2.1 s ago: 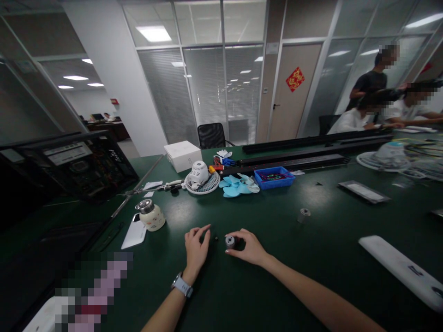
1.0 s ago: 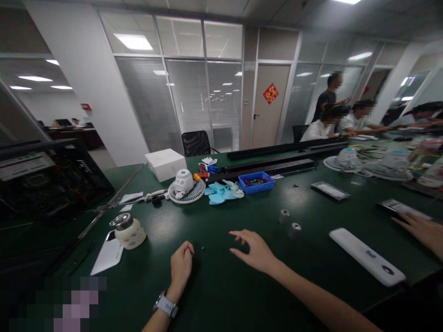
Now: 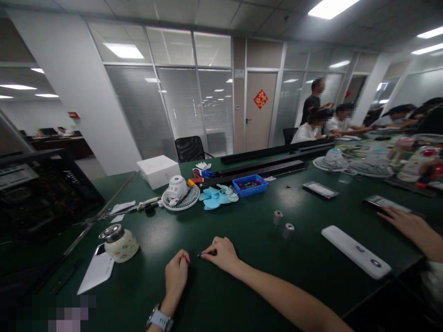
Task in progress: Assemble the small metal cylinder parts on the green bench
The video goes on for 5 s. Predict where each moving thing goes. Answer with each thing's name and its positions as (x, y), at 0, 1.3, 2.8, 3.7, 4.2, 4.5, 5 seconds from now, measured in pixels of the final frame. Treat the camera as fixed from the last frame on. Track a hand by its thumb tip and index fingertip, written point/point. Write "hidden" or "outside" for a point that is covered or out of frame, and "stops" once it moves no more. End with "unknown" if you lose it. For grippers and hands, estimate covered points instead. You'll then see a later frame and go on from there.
grey metal cylinder: (278, 218) (278, 218) (278, 218) (213, 250) stops
tiny metal insert: (199, 255) (252, 221) hidden hidden hidden hidden hidden
tiny metal insert: hidden hidden hidden hidden (217, 245) (201, 250) (199, 258)
left hand: (184, 257)/(188, 264) (184, 258)/(189, 263) (184, 259)/(189, 264) (196, 250)/(200, 245) (213, 245)/(214, 243) (199, 251)/(200, 249) (187, 248)/(191, 245)
right hand: (201, 257)/(202, 252) (254, 227)/(251, 224) (283, 218)/(288, 210) (214, 264)/(209, 240) (213, 266)/(211, 245) (213, 265)/(211, 245) (214, 260)/(212, 246)

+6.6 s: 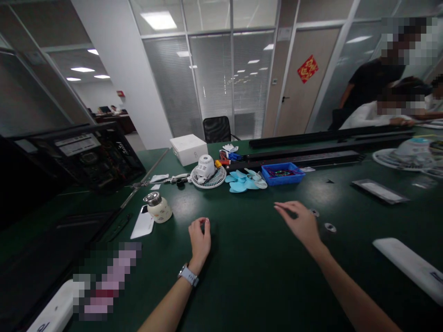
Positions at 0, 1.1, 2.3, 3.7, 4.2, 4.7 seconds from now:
grey metal cylinder: (328, 231) (327, 229) (240, 240) hidden (317, 233) (317, 233)
tiny metal insert: hidden hidden (232, 230) (227, 237) (224, 240) (319, 224)
left hand: (207, 219)/(207, 220) (209, 220)/(207, 220) (229, 233)/(230, 228) (210, 220)/(210, 216) stops
right hand: (277, 211)/(274, 207) (325, 233)/(322, 219) (236, 254)/(235, 232) (294, 224)/(293, 209) (226, 240)/(226, 235) (323, 227)/(321, 221)

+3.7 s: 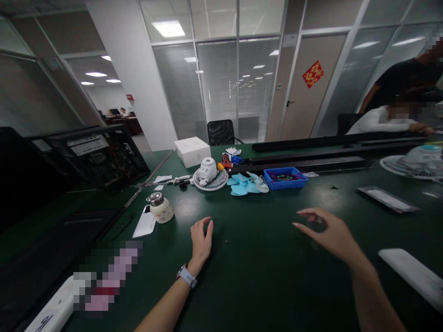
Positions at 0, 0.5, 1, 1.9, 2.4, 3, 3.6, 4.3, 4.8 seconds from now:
grey metal cylinder: hidden (319, 240) (319, 240) (319, 238) (331, 241) stops
grey metal cylinder: (311, 221) (311, 221) (311, 221) (311, 221) (311, 221) (314, 219) (256, 231) (245, 241) (243, 241)
tiny metal insert: (227, 241) (224, 244) (322, 231) hidden hidden hidden hidden hidden hidden
tiny metal insert: hidden hidden hidden hidden hidden hidden hidden (247, 236) (227, 239)
left hand: (211, 223)/(211, 219) (211, 223)/(211, 222) (212, 223)/(212, 222) (212, 224)/(211, 222) (212, 224)/(212, 222) (212, 224)/(210, 222) (213, 224)/(210, 221) (243, 237)/(244, 234) (224, 240)/(224, 234)
right hand: (294, 229)/(294, 215) (226, 244)/(225, 239) (325, 234)/(323, 228) (314, 239)/(318, 229) (322, 240)/(327, 230) (305, 222)/(313, 214) (255, 235)/(255, 223) (241, 252)/(242, 233) (242, 252)/(241, 232)

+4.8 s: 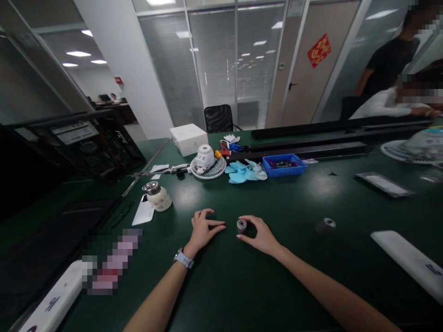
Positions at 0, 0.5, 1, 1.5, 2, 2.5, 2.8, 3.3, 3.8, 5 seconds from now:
grey metal cylinder: (326, 225) (326, 225) (326, 225) (326, 225) (326, 225) (326, 225) (326, 225) (326, 225) (325, 222) (245, 227)
grey metal cylinder: (241, 227) (285, 207) (292, 207) (299, 207) (299, 207) (299, 207) (301, 205) (311, 203) stops
tiny metal insert: (226, 225) (223, 226) (223, 226) (222, 225) (268, 195) (301, 201) hidden hidden hidden hidden
left hand: (222, 225)/(223, 220) (211, 211)/(213, 211) (211, 211)/(212, 210) (211, 211)/(212, 211) (211, 212)/(212, 211) (212, 212)/(212, 211) (212, 212)/(212, 211) (212, 212)/(212, 212) (212, 212)/(212, 211) (243, 221)/(243, 218)
right hand: (240, 237)/(239, 219) (281, 208)/(283, 201) (275, 205)/(283, 191) (224, 228)/(223, 223) (269, 200)/(267, 198) (302, 201)/(302, 201) (296, 204)/(303, 196) (313, 208)/(325, 199) (319, 225)/(320, 220) (244, 239)/(242, 219)

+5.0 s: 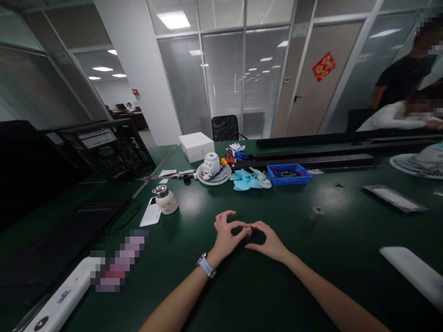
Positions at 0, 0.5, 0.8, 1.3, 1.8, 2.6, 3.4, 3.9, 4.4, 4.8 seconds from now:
grey metal cylinder: (248, 232) (246, 233) (247, 230) (311, 223) (325, 226) (320, 227) stops
grey metal cylinder: (316, 214) (316, 214) (316, 214) (316, 214) (316, 214) (316, 214) (316, 214) (316, 214) (317, 213) (264, 217)
tiny metal insert: (248, 229) (234, 231) (227, 232) (227, 232) (227, 232) (254, 222) (325, 222) (325, 220) hidden hidden
left hand: (246, 228)/(246, 225) (226, 230)/(225, 222) (213, 219)/(218, 219) (212, 222)/(216, 231) stops
right hand: (246, 246)/(245, 227) (246, 246)/(244, 225) (245, 241)/(244, 227) (309, 230)/(308, 223) (322, 229)/(326, 221) (258, 224)/(255, 219) (330, 223)/(327, 221) (330, 223)/(328, 222) (308, 213)/(319, 212) (258, 220)/(262, 217)

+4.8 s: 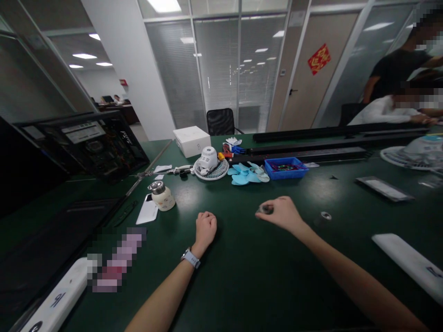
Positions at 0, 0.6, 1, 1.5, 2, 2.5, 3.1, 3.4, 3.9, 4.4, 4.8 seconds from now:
grey metal cylinder: (324, 219) (324, 219) (324, 219) (324, 219) (324, 219) (324, 219) (324, 219) (324, 219) (324, 219) (325, 217) (278, 208)
grey metal cylinder: (264, 210) (241, 225) (240, 225) (240, 224) (318, 200) (316, 202) (313, 205) stops
tiny metal insert: hidden (241, 221) (229, 214) (223, 227) (223, 227) (223, 227) (247, 206) (314, 196) (315, 199) hidden hidden
left hand: (214, 217)/(218, 226) (238, 223)/(238, 217) (227, 217)/(228, 214) (217, 216)/(220, 211) (218, 215)/(221, 214) (214, 212)/(217, 212) (217, 213)/(218, 213) stops
right hand: (259, 214)/(263, 210) (240, 238)/(241, 217) (239, 236)/(239, 219) (238, 231)/(238, 218) (310, 198)/(319, 198) (280, 199)/(284, 186) (251, 210)/(249, 207) (316, 198)/(316, 197) (316, 200)/(318, 200) (318, 219)/(321, 212) (273, 217)/(273, 199)

